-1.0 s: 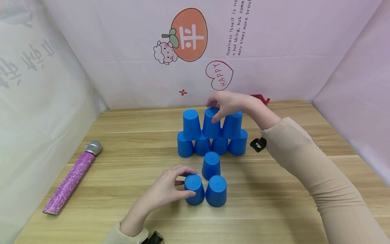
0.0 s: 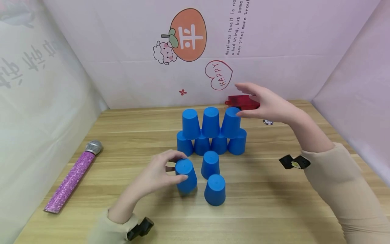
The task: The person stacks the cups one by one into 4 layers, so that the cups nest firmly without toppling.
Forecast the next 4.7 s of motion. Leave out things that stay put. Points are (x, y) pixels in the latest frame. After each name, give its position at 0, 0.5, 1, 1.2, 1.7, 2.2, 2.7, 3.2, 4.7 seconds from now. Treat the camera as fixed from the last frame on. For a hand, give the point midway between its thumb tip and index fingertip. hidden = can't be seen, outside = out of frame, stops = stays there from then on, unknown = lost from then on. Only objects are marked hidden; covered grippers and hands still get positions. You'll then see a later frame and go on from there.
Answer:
blue plastic cup: (186, 176) (180, 152) (183, 132) (185, 123) (190, 107) (197, 102) (199, 100) stops
blue plastic cup: (215, 190) (215, 190) (215, 190) (215, 190) (215, 190) (215, 190) (215, 190) (216, 191) (260, 129)
left hand: (191, 168) (184, 144) (186, 122) (189, 111) (195, 94) (202, 88) (205, 86) (206, 86) (176, 118)
right hand: (239, 100) (256, 116) (253, 148) (246, 155) (226, 177) (220, 182) (218, 184) (219, 184) (268, 119)

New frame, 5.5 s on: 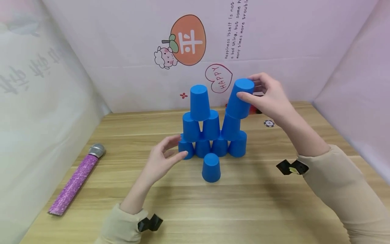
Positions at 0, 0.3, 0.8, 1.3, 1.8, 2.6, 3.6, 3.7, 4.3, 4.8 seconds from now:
blue plastic cup: (240, 99) (229, 99) (223, 101) stops
blue plastic cup: (211, 167) (211, 167) (211, 167) (212, 168) (212, 168) (208, 166) (184, 117) (182, 105) (186, 71) (193, 63)
left hand: (188, 144) (201, 152) (212, 157) (216, 160) (216, 161) (213, 157) (187, 103) (185, 91) (189, 54) (197, 46)
right hand: (246, 86) (235, 88) (227, 90) (226, 90) (227, 90) (232, 89) (256, 119) (256, 123) (251, 137) (245, 139)

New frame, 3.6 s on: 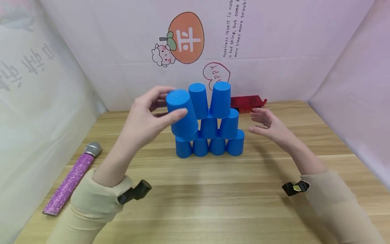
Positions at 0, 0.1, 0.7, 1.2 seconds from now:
blue plastic cup: (182, 115) (181, 102) (185, 67) (192, 60)
left hand: (185, 100) (183, 89) (188, 51) (196, 42)
right hand: (254, 118) (254, 122) (249, 135) (243, 138)

